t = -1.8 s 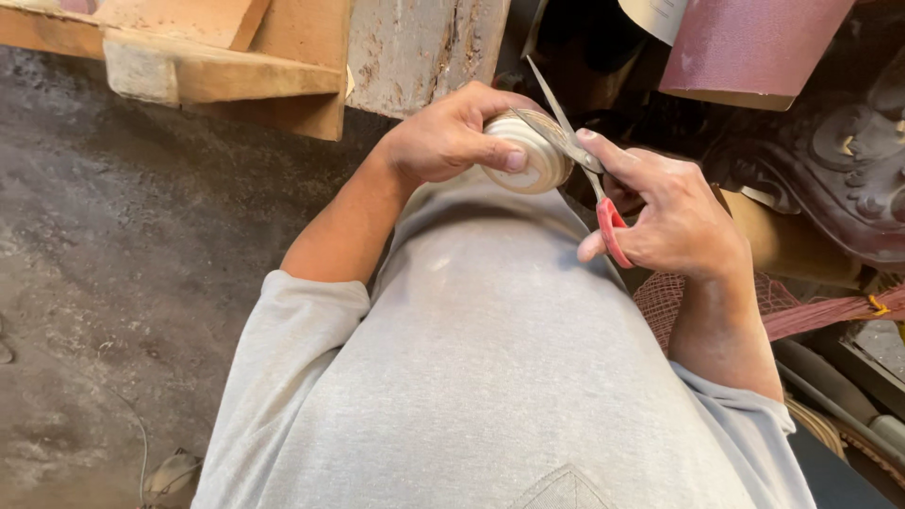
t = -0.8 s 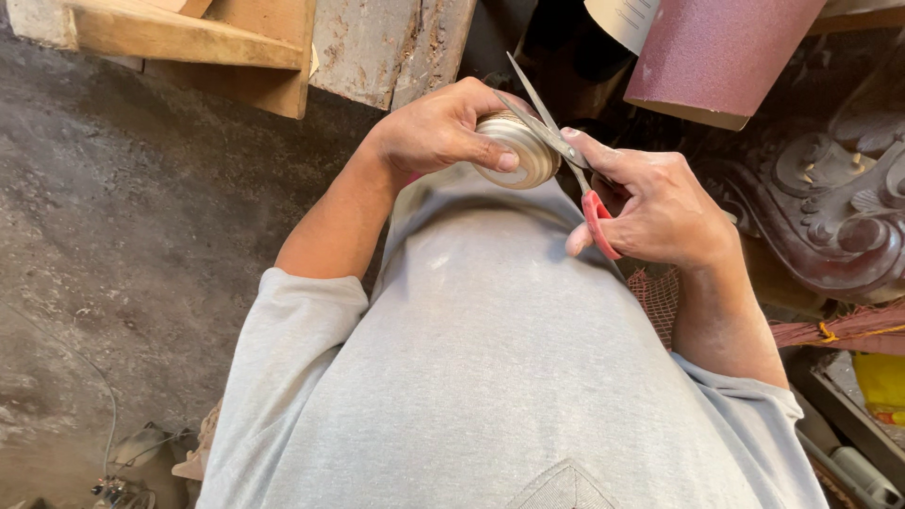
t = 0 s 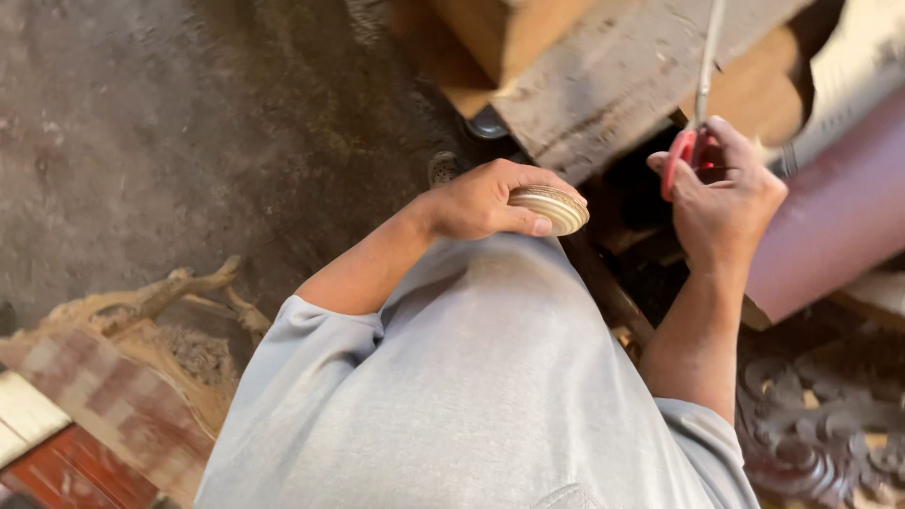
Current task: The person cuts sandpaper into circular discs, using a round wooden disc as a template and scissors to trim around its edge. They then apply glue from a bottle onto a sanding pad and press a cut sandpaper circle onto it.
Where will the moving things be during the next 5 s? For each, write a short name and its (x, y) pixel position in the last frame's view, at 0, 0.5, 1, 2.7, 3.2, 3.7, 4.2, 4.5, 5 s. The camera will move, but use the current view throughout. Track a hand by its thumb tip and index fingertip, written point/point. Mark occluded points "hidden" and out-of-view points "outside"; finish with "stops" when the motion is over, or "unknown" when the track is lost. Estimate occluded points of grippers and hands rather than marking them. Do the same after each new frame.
red-handled scissors: (699, 116) (680, 9) hidden hidden hidden hidden hidden hidden hidden
round wooden sanding pad: (547, 209) (264, 11) outside hidden outside stops
left hand: (547, 234)/(578, 206) (279, 43)/(293, 7) outside outside outside outside outside outside outside
right hand: (668, 155)/(698, 134) (666, 17)/outside (530, 159)/(564, 175) unknown

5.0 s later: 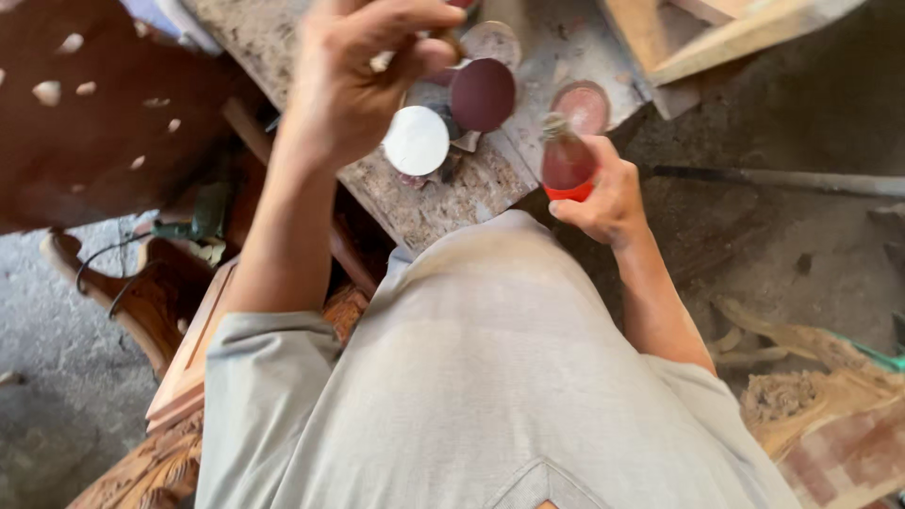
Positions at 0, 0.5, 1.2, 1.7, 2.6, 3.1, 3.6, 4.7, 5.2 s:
round wooden sanding pad: (366, 89) (366, 89) (366, 89) (365, 88) (412, 128) (422, 131) (417, 137) (424, 130) (420, 149)
glass glue bottle with red label: (567, 163) (660, 178) (637, 185) (618, 178) (542, 146) (547, 133) (535, 131) (519, 157) (517, 140)
small cork stopper: (382, 59) (557, 86) (573, 93) stops
maroon sandpaper disc: (482, 95) (484, 97) (485, 98) (456, 98) stops
left hand: (435, 42)/(443, 19) (547, 98)/(539, 80) (496, 144)/(473, 79) (383, 101)/(366, 60) (417, 152)/(430, 71) (430, 141)/(460, 76) (422, 127)/(463, 85) (420, 100)/(468, 105) (431, 114)/(465, 133)
right hand: (553, 198)/(568, 140) (632, 211)/(656, 162) (610, 220)/(636, 169) (594, 214)/(612, 161) (558, 179)/(548, 110) (565, 166)/(551, 93) (543, 180)/(532, 107) (533, 192)/(523, 126) (530, 188)/(524, 122)

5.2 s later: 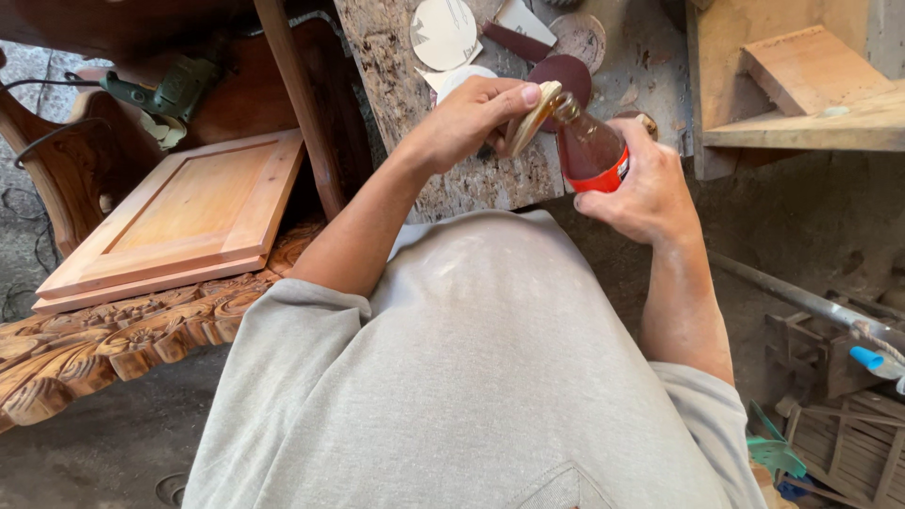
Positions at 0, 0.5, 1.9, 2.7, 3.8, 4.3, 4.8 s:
round wooden sanding pad: (529, 119) (524, 95) (532, 127) (534, 120) (535, 119) (541, 110) (555, 112)
glass glue bottle with red label: (590, 147) (581, 159) (584, 165) (588, 158) (595, 156) (579, 161) (592, 155)
left hand: (531, 88)/(539, 119) (500, 53)/(537, 94) (534, 104)/(549, 112) (542, 120)/(542, 80) (532, 84)/(556, 91) (559, 95)/(557, 64) (559, 93)/(574, 60)

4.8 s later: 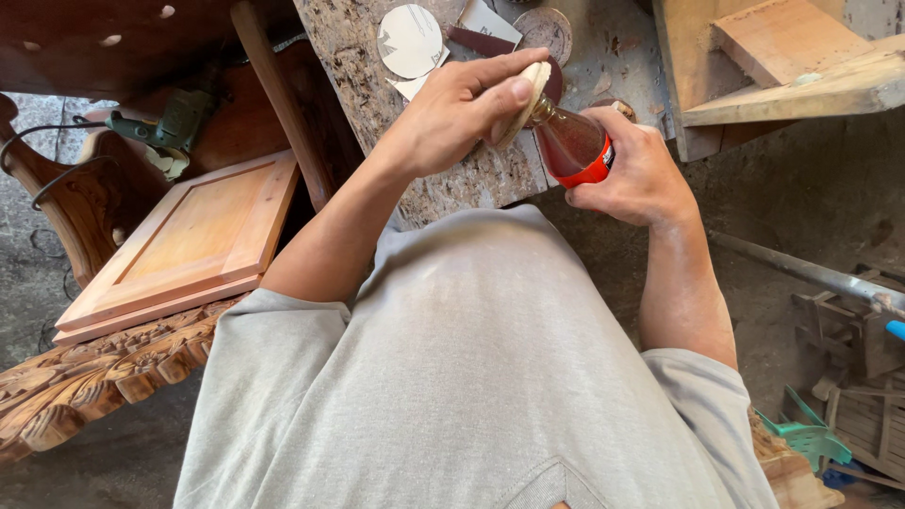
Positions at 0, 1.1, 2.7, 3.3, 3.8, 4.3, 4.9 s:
round wooden sanding pad: (522, 103) (515, 87) (370, 97) (480, 79) (614, 120) (579, 105) (569, 98)
glass glue bottle with red label: (573, 144) (579, 116) hidden hidden hidden hidden hidden
sandpaper disc with printed back: (410, 41) (410, 41) (410, 41) (410, 41) (410, 41) (393, 20) (509, 110)
left hand: (523, 84)/(540, 49) (514, 103)/(536, 28) (319, 94)/(373, 77) (418, 59)/(470, 52) outside (405, 31)/(381, 11) (498, 125)/(508, 93)
right hand: (573, 196)/(576, 123) (570, 173)/(579, 90) unknown

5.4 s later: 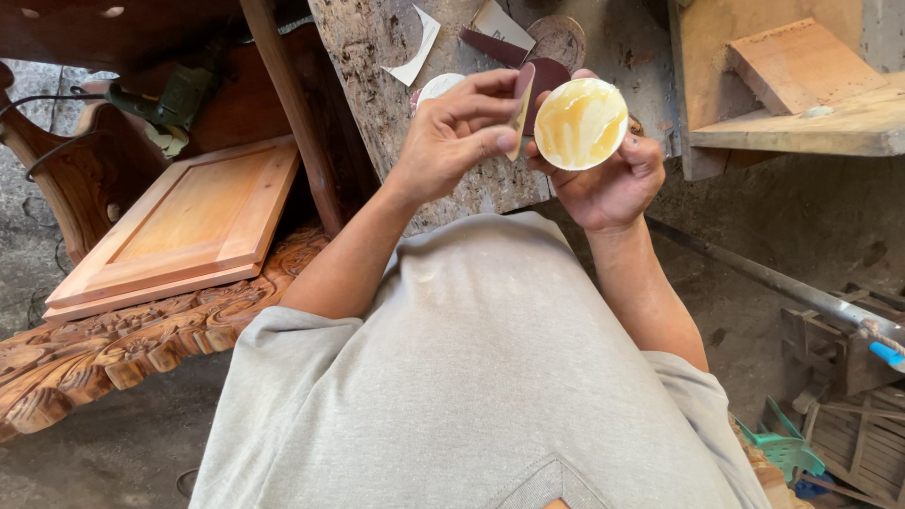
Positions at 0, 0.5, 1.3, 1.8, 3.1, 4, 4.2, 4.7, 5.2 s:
round wooden sanding pad: (581, 123) (560, 129) (561, 97) (565, 102) (591, 95) (613, 99) (561, 118) (583, 110) (607, 117)
sandpaper disc with printed back: (520, 110) (553, 129) (546, 100) (543, 110) (563, 109) (553, 119) (534, 123) (551, 119) (563, 119)
left hand: (515, 141)/(521, 108) (561, 185)/(563, 96) (520, 150)/(550, 65) (505, 115)/(560, 78) (523, 120)/(577, 72) (484, 80)/(565, 94) (487, 90)/(564, 93) (490, 93)/(563, 85) (490, 89)/(565, 93)
right hand: (630, 139)/(580, 82) (599, 142)/(565, 83) (550, 126)/(589, 60) (550, 128)/(593, 68) (573, 128)/(610, 65) (592, 129)/(628, 69) (557, 141)/(586, 83) (567, 144)/(588, 88) (590, 144)/(618, 88)

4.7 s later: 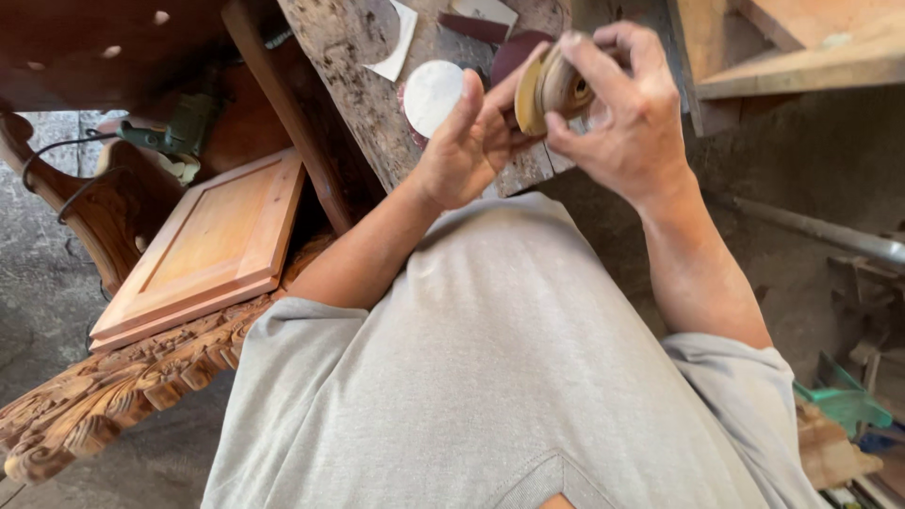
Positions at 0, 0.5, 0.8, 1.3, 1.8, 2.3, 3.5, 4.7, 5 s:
round wooden sanding pad: (566, 79) (593, 82) (553, 98) (555, 93) (611, 77) (616, 84) (628, 72) (580, 96) (586, 102)
sandpaper disc with printed back: (530, 93) (544, 92) (531, 101) (532, 96) (552, 92) (549, 107) (569, 99) (553, 100) (552, 113)
left hand: (462, 76)/(543, 55) (463, 72)/(547, 64) (471, 85)/(554, 70) (476, 91)/(555, 66) (465, 74)/(548, 69) (466, 71)/(552, 73) (493, 66)/(577, 69) (514, 94)/(577, 64) (498, 70)/(580, 69)
right hand: (555, 117)/(567, 54) (580, 114)/(600, 49) (554, 123)/(570, 63) (554, 118)/(574, 48) (598, 109)/(624, 42) (615, 113)/(645, 48) (632, 109)/(644, 38) (576, 121)/(603, 54) (581, 133)/(603, 68)

